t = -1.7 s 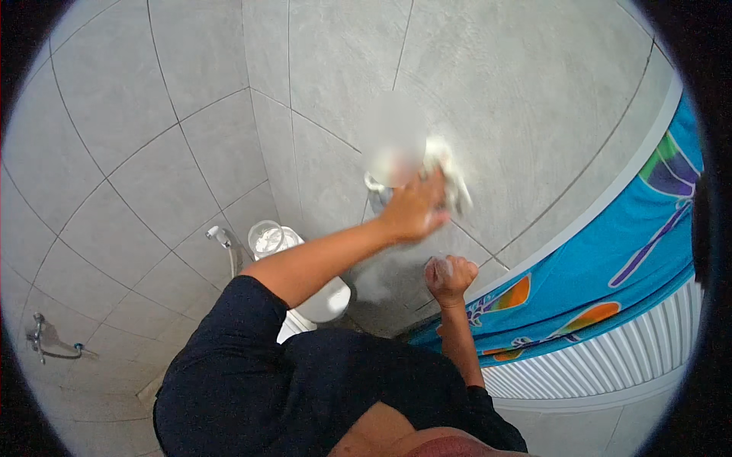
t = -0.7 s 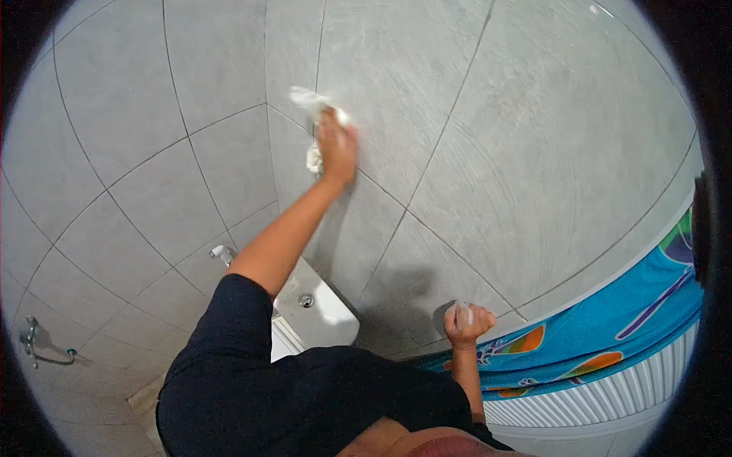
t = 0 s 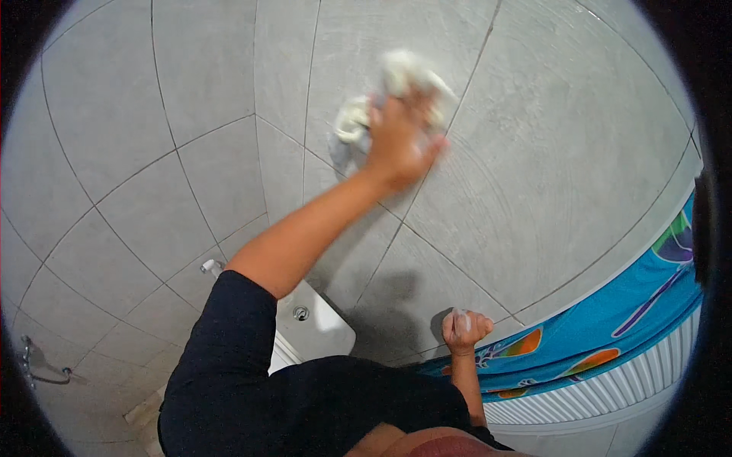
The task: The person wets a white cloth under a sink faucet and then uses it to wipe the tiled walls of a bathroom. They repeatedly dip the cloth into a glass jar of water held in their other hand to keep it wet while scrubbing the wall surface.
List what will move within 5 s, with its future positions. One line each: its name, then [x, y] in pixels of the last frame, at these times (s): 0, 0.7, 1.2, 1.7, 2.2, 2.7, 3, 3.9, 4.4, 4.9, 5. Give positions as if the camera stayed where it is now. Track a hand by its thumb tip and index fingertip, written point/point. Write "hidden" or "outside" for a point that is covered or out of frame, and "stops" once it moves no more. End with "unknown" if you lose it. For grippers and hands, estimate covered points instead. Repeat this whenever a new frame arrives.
white cloth: [391, 101] [388, 33] [338, 23] outside [247, 33] [250, 69] [271, 66] [303, 123] [311, 166] [296, 175] [272, 160]
left hand: [439, 136]/[419, 87] [436, 70]/[415, 21] [380, 42]/[366, 10] outside [268, 14]/[261, 7] [267, 58]/[260, 51] [301, 59]/[287, 45] [332, 134]/[314, 110] [331, 174]/[312, 154] [317, 169]/[297, 159] [292, 152]/[278, 149]

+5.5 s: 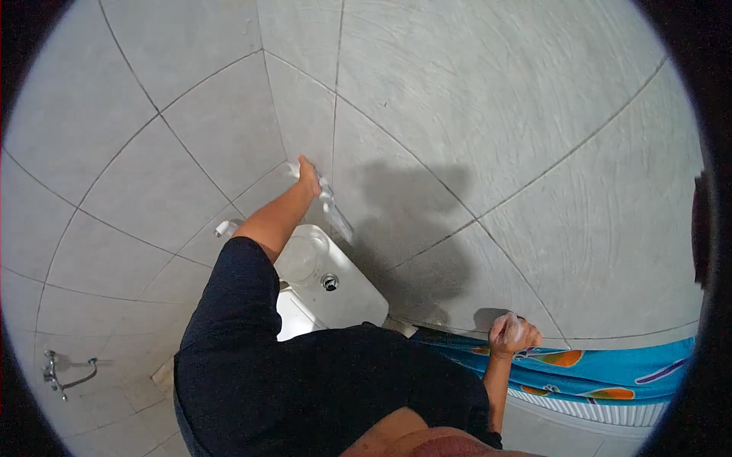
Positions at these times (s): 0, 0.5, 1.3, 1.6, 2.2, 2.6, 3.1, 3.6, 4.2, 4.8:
white cloth: [321, 192] [293, 102] [325, 182] [343, 192] [356, 231] [407, 186] [388, 252] [437, 200] [525, 296] [466, 306]
left hand: [300, 151]/[318, 160] [300, 95]/[305, 94] [333, 175]/[335, 169] [358, 179]/[349, 169] [376, 218]/[361, 210] [458, 211]/[425, 168] [426, 248]/[399, 230] [480, 221]/[453, 180] [540, 345]/[545, 291] [487, 329]/[490, 301]
right hand: [504, 313]/[508, 316] [503, 315]/[506, 316] [499, 319]/[500, 325] [500, 314]/[501, 321] [503, 313]/[504, 318] [499, 311]/[502, 315] [491, 312]/[496, 314] [486, 319]/[493, 321] [463, 347]/[465, 342] [472, 376]/[473, 372]

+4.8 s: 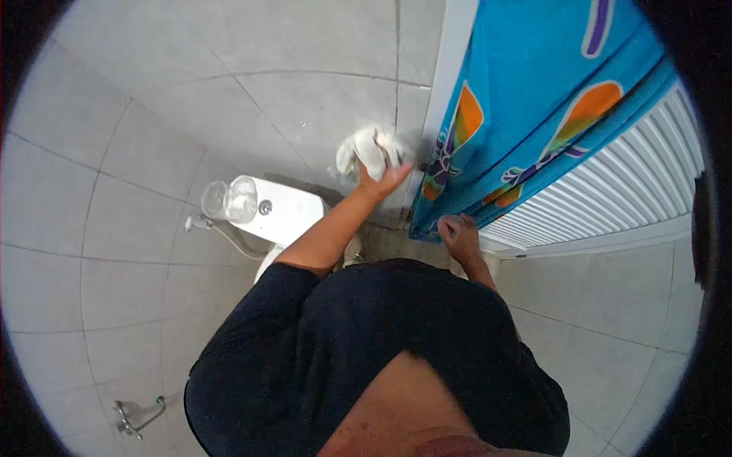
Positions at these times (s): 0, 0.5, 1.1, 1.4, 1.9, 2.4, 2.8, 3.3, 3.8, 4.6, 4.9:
white cloth: [368, 152] [354, 170] [277, 134] [298, 174] [233, 148] [236, 151] [319, 175] [355, 183] [381, 181] [373, 206] [355, 201]
left hand: [411, 163]/[391, 135] [373, 152]/[356, 155] [294, 109]/[280, 114] [292, 152]/[300, 152] [245, 132]/[246, 133] [240, 140]/[253, 139] [301, 156]/[321, 156] [330, 159]/[356, 154] [342, 150]/[365, 150] [361, 187]/[355, 184] [321, 187]/[315, 184]
right hand: [442, 225]/[443, 221] [452, 223]/[453, 224] [430, 214]/[432, 214] [409, 218]/[411, 217] [389, 209]/[393, 209] [386, 206]/[390, 205] [392, 209]/[396, 208] [417, 226]/[418, 224] [431, 235]/[432, 231] [376, 191]/[364, 181] [355, 188]/[354, 172]

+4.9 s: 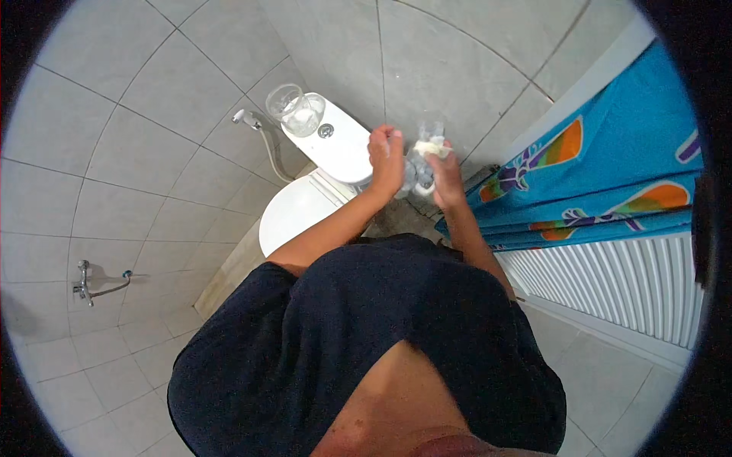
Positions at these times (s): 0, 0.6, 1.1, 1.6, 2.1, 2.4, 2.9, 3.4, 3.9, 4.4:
white cloth: [423, 163] [375, 146] [326, 98] [278, 89] [294, 94] [295, 99] [291, 107] stops
left hand: [397, 136]/[390, 131] [367, 127]/[383, 131] [296, 109]/[289, 100] [291, 121]/[280, 114] [289, 118]/[279, 109] [293, 119]/[288, 111] [292, 120]/[286, 115] [288, 120]/[280, 109] [286, 131]/[274, 111] [427, 209]/[428, 185]
right hand: [427, 152]/[431, 138] [380, 136]/[384, 126] [332, 87]/[333, 79] [286, 96]/[286, 83] [296, 106]/[296, 104] [304, 78]/[312, 80] [297, 101]/[299, 96] [301, 98]/[302, 93] [397, 227]/[401, 222] [418, 385]/[422, 382]

